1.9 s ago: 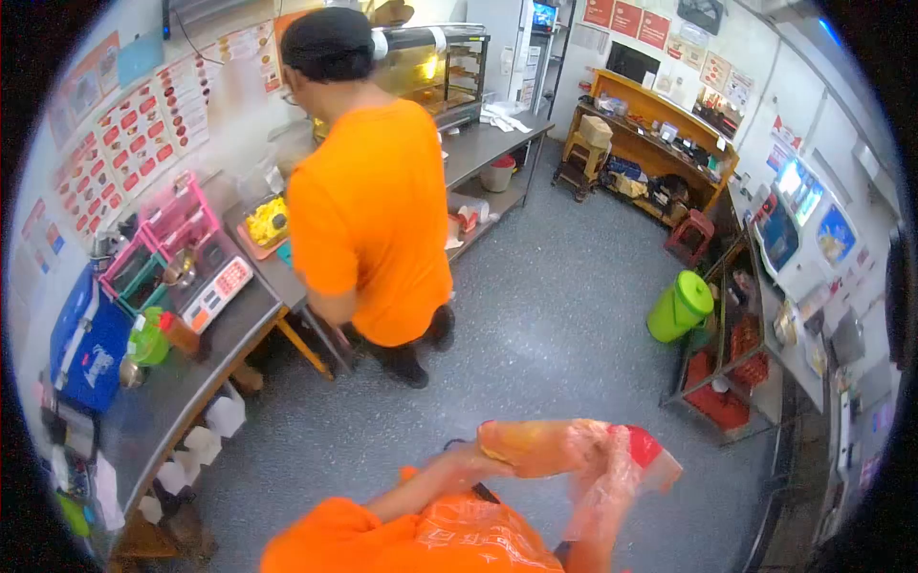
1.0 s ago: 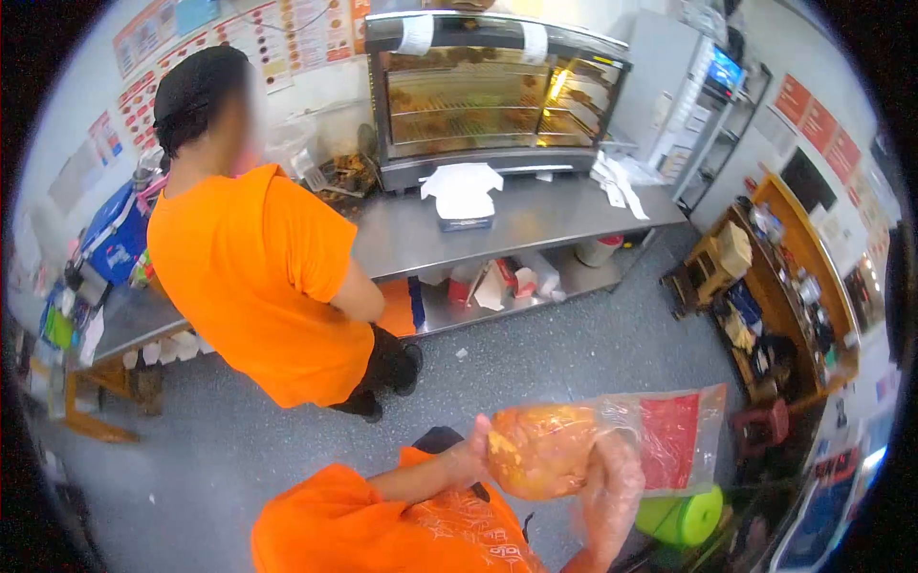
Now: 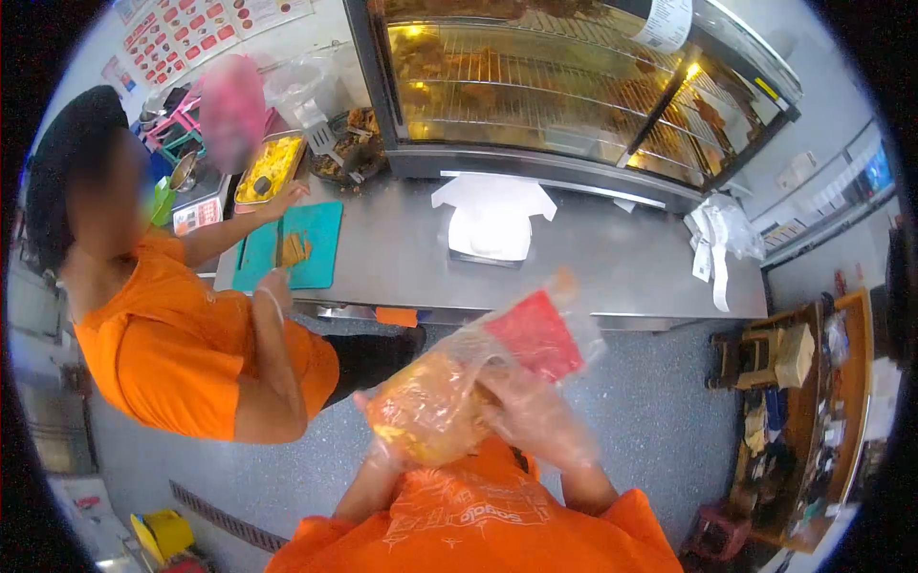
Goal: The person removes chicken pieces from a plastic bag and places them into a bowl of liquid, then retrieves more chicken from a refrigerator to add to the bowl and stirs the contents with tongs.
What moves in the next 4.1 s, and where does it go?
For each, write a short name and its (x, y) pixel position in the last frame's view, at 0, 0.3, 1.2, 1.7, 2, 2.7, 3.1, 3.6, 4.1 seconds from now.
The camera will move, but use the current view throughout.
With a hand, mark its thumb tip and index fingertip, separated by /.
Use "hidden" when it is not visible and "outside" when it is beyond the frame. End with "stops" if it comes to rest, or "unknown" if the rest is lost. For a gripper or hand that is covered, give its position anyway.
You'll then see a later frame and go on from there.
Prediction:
clear plastic bag with red label: (473, 377) (482, 318) (495, 296) (450, 401) (399, 502) (411, 440) (470, 391) (496, 491) (576, 497)
left hand: (421, 398)/(412, 368) (463, 369)/(440, 348) (515, 378)/(490, 369) (486, 447)/(460, 434) (448, 513)/(419, 505) (434, 439)/(399, 452) (466, 212)/(432, 193) (517, 509)/(485, 534) (589, 485)/(558, 502)
right hand: (487, 396)/(477, 368) (485, 319)/(466, 311) (562, 258)/(544, 269) (470, 407)/(462, 412) (413, 533)/(410, 523) (476, 100)/(465, 72) (474, 93)/(463, 63) (597, 392)/(578, 390) (629, 472)/(624, 467)

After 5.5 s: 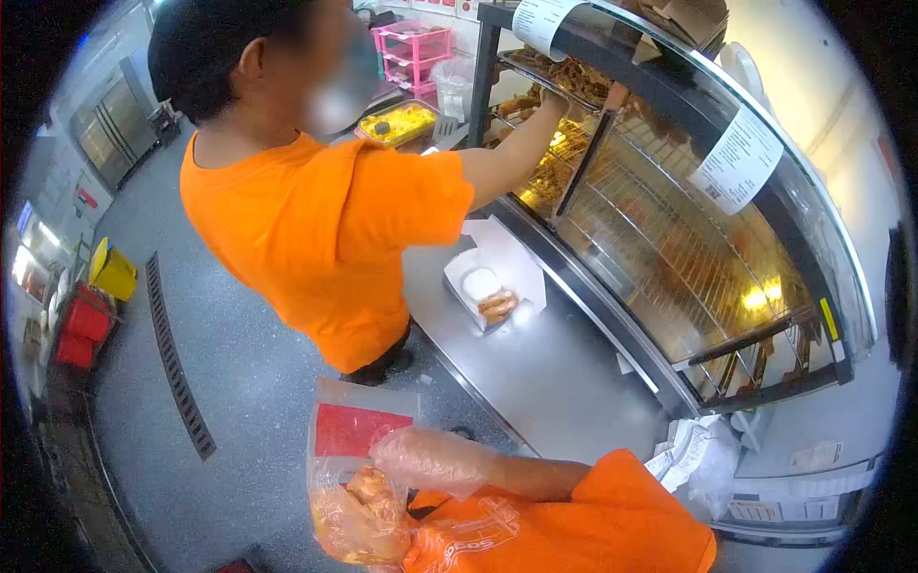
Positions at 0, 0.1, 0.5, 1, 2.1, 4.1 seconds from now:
clear plastic bag with red label: (359, 476) (358, 469) (325, 452) (234, 455) (145, 291) (111, 165)
left hand: (395, 497)/(354, 483) (398, 489)/(357, 474) (366, 483)/(331, 462) (270, 476)/(254, 453) (129, 315)/(149, 302) unknown
right hand: (400, 480)/(374, 467) (412, 468)/(389, 457) (343, 446)/(344, 439) (220, 460)/(224, 459) (137, 281)/(146, 280) (117, 152)/(117, 153)

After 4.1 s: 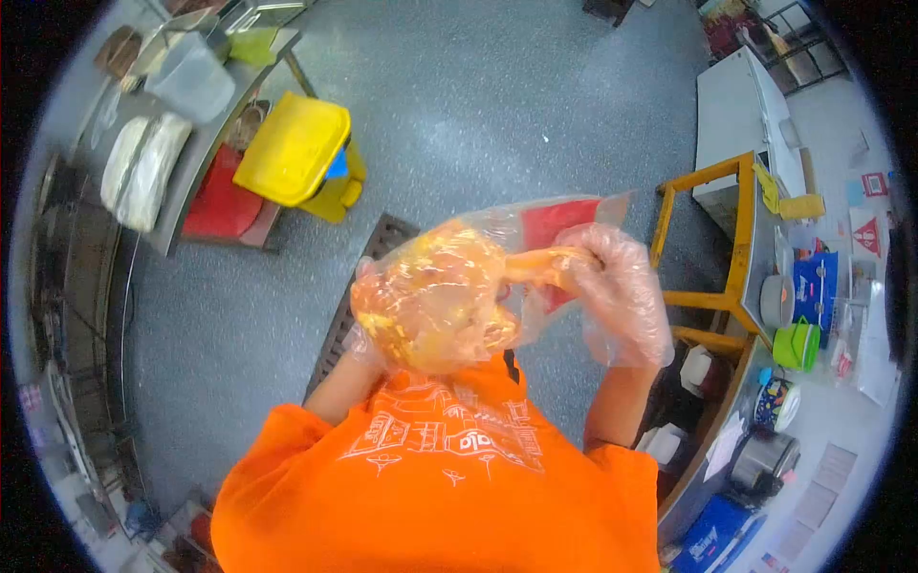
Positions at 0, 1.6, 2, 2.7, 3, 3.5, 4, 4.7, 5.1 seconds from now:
clear plastic bag with red label: (473, 279) (348, 77) (343, 264) (283, 267) (237, 255) (269, 259) (297, 324) (320, 305) (329, 276)
raw chicken piece: (545, 265) (341, 46) (281, 235) (90, 256) hidden hidden hidden hidden hidden
raw chicken piece: hidden hidden hidden hidden hidden (232, 252) (195, 278) hidden hidden
right hand: (570, 259)/(566, 253) (342, 49)/(319, 55) (259, 156)/(255, 163) (97, 249)/(90, 263) (175, 237)/(183, 244) (210, 239)/(223, 239) (178, 274)/(178, 260) (262, 281)/(267, 306) (325, 259)/(329, 269)

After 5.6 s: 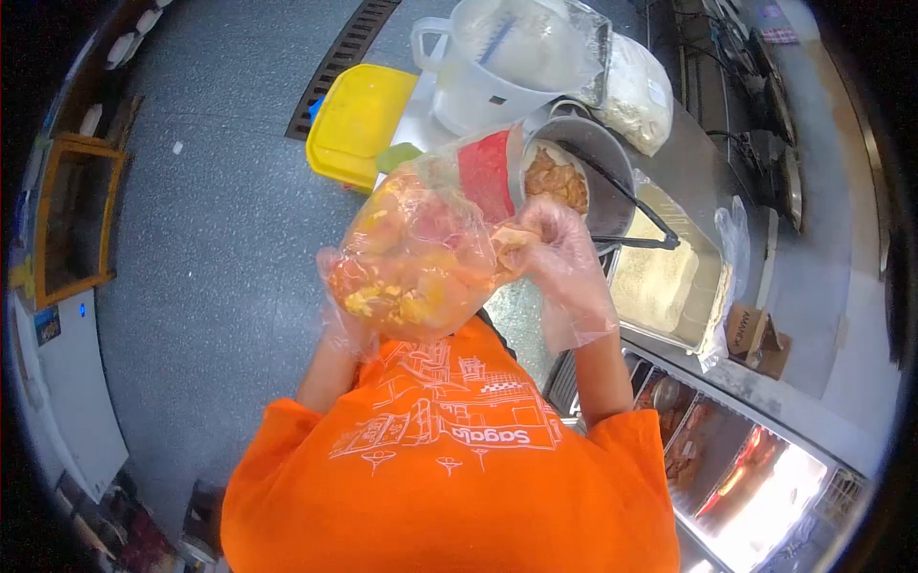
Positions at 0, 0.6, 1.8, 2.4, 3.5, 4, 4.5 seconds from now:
clear plastic bag with red label: (427, 236) (416, 233) (448, 280) hidden (560, 288) (498, 263) (563, 289)
raw chicken piece: (508, 249) (618, 190) hidden hidden hidden hidden hidden
raw chicken piece: hidden hidden (451, 277) (627, 223) hidden hidden hidden
raw chicken piece: hidden hidden hidden hidden (591, 312) (618, 215) hidden
left hand: (345, 230)/(399, 220) (329, 233)/(375, 219) (412, 283)/(422, 264) unknown
right hand: (506, 244)/(517, 239) (626, 220)/(630, 215) (464, 268)/(464, 260) (646, 220)/(643, 178) (601, 308)/(583, 294) (626, 239)/(624, 225) (560, 311)/(542, 295)

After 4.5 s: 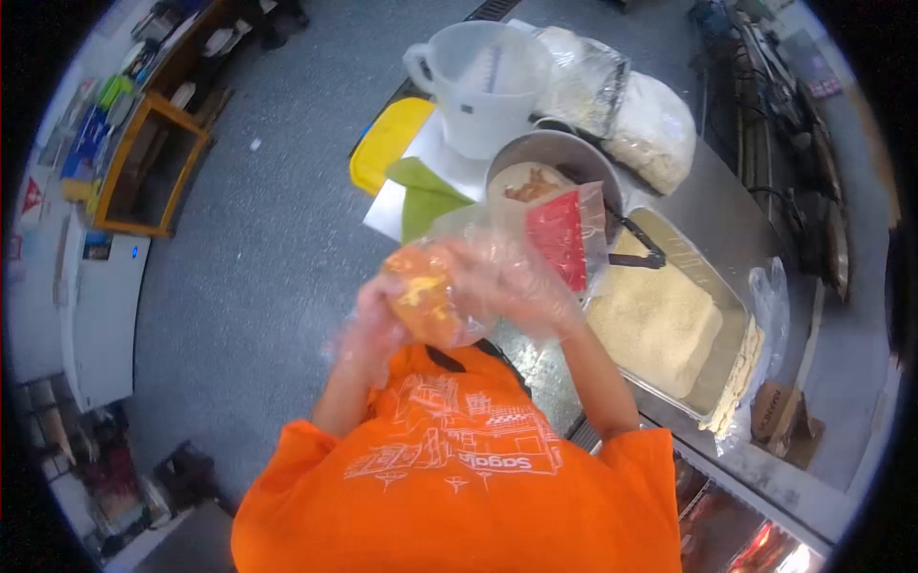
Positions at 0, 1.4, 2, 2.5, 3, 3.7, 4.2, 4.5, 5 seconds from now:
clear plastic bag with red label: (488, 269) (434, 226) (479, 255) (458, 227) (444, 252) (485, 261) (489, 256) (476, 237) (380, 221)
raw chicken piece: hidden hidden hidden hidden hidden hidden hidden (458, 241) (569, 190)
left hand: (390, 276)/(424, 248) (335, 286)/(352, 240) (395, 290)/(423, 257) (373, 290)/(398, 256) (366, 292)/(386, 250) (406, 248)/(431, 235) (414, 243)/(431, 230) (379, 236)/(401, 220) (301, 229)/(311, 210)
right hand: (465, 279)/(448, 258) (589, 227)/(582, 210) (454, 266)/(445, 250) (522, 227)/(526, 219) (546, 245)/(540, 233) (457, 279)/(450, 267) (448, 257)/(446, 234) (462, 242)/(463, 233) (568, 150)/(565, 138)

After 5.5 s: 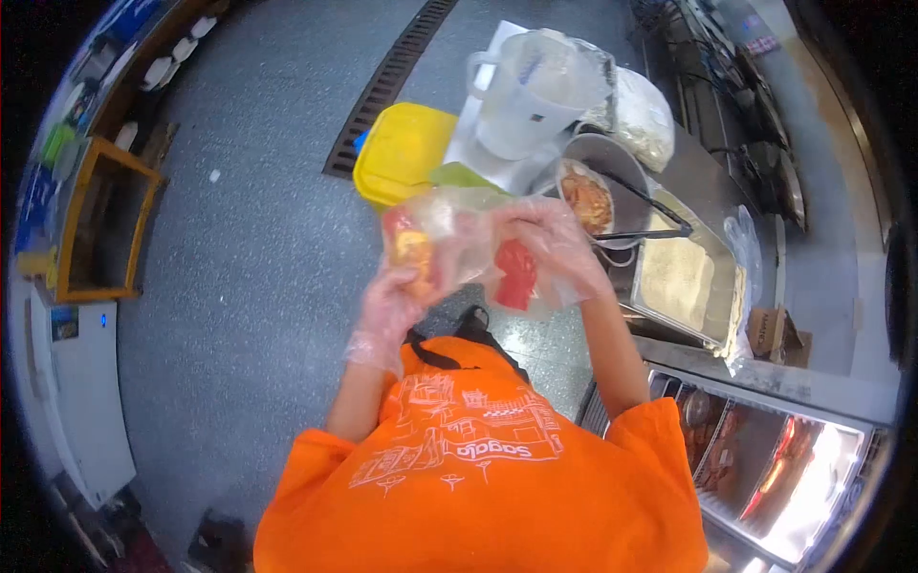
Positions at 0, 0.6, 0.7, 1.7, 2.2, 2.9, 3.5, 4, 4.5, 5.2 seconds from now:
clear plastic bag with red label: (466, 251) (384, 225) (382, 222) (388, 81) (345, 72) (234, 123) (351, 98) hidden hidden hidden
raw chicken piece: (413, 258) (358, 244) (356, 241) (694, 199) hidden hidden hidden hidden hidden hidden
left hand: (396, 258)/(405, 227) (354, 254)/(366, 246) (345, 248)/(358, 240) (277, 104)/(281, 99) (250, 100)/(257, 94) (225, 286)/(229, 292) (222, 233)/(227, 239) (345, 215)/(345, 229) (634, 453)/(617, 460) (744, 397)/(734, 401)
right hand: (514, 225)/(497, 213) (384, 226)/(370, 210) (381, 223)/(371, 201) (687, 204)/(702, 190) (338, 89)/(343, 81) (250, 128)/(252, 131) (325, 120)/(340, 121) (354, 138)/(376, 128) (589, 469)/(585, 452) (697, 423)/(687, 422)

